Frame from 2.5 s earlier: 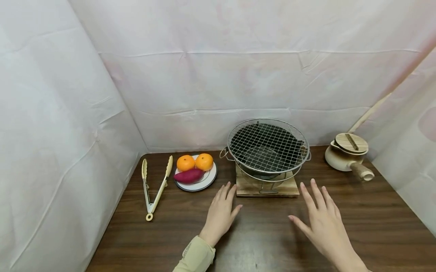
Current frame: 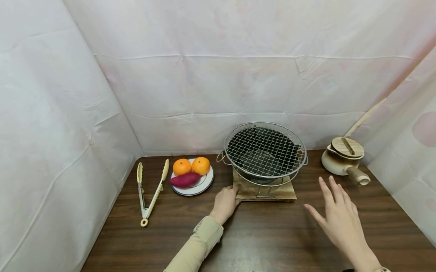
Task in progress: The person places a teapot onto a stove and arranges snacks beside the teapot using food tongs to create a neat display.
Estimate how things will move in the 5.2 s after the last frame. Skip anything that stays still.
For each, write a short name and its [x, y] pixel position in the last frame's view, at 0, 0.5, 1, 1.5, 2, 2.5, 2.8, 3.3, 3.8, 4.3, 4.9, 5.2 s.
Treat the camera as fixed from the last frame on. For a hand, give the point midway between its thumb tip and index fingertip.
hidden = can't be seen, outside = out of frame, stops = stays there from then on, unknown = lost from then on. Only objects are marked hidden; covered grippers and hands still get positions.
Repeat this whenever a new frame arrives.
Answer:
right hand: [314, 191] [327, 182] [336, 178] [341, 177] [345, 176] [350, 175] [352, 176] [354, 176] [356, 176] [356, 176] [357, 173] [357, 177]

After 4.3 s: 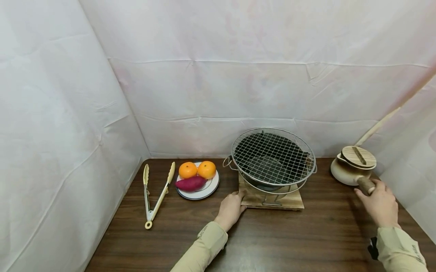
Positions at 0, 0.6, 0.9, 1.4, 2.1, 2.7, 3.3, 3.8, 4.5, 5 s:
ceramic teapot with wooden lid: [352, 168] [353, 168] [352, 168] [352, 168] [352, 170] [353, 157] [348, 138] [337, 128] [311, 128] [298, 131]
right hand: [368, 186] [369, 183] [369, 187] [369, 188] [372, 188] [373, 173] [370, 155] [361, 145] [336, 142] [322, 143]

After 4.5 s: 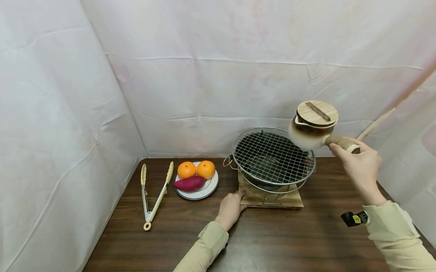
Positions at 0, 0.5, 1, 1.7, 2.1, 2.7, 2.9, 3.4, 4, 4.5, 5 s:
ceramic teapot with wooden lid: [313, 128] [300, 130] [292, 132] stops
right hand: [337, 141] [323, 142] [315, 143] [313, 142] [313, 141] [315, 140] [317, 139] [331, 138] [347, 148] [338, 163] [326, 176]

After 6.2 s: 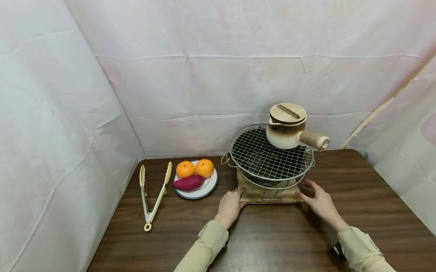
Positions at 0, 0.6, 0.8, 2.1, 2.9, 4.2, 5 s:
left hand: [245, 198] [245, 198] [245, 198] [245, 200] [213, 195] [147, 192] [146, 198]
right hand: [301, 186] [297, 191] [295, 192] stops

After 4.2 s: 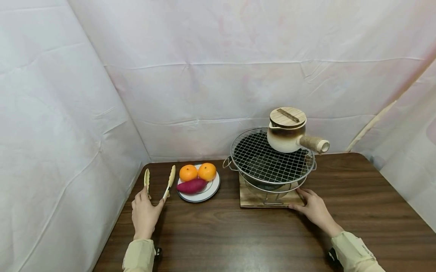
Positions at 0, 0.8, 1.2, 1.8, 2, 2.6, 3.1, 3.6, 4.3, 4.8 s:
cream-tipped food tongs: [157, 196] [156, 198] [156, 198] [156, 197] [157, 197] [154, 195] [151, 192] [162, 196] [169, 204] [171, 205]
left hand: [151, 194] [150, 201] [150, 201] [151, 198] [152, 197] [151, 197] [150, 194] [158, 199] [162, 208] [165, 211]

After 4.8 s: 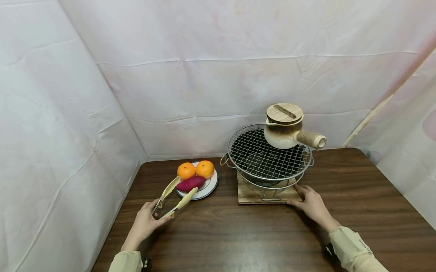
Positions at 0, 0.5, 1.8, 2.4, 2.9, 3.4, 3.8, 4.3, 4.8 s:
cream-tipped food tongs: [169, 204] [173, 206] [178, 205] [175, 199] [177, 188] [181, 179] [187, 169] [195, 158] [207, 150]
purple sweet potato: [191, 184] [197, 186] [201, 185] [198, 176] [200, 162] [205, 152] [212, 143] [223, 135] [236, 132]
left hand: [163, 209] [168, 211] [174, 211] [171, 206] [172, 193] [176, 183] [181, 174] [188, 163] [204, 155]

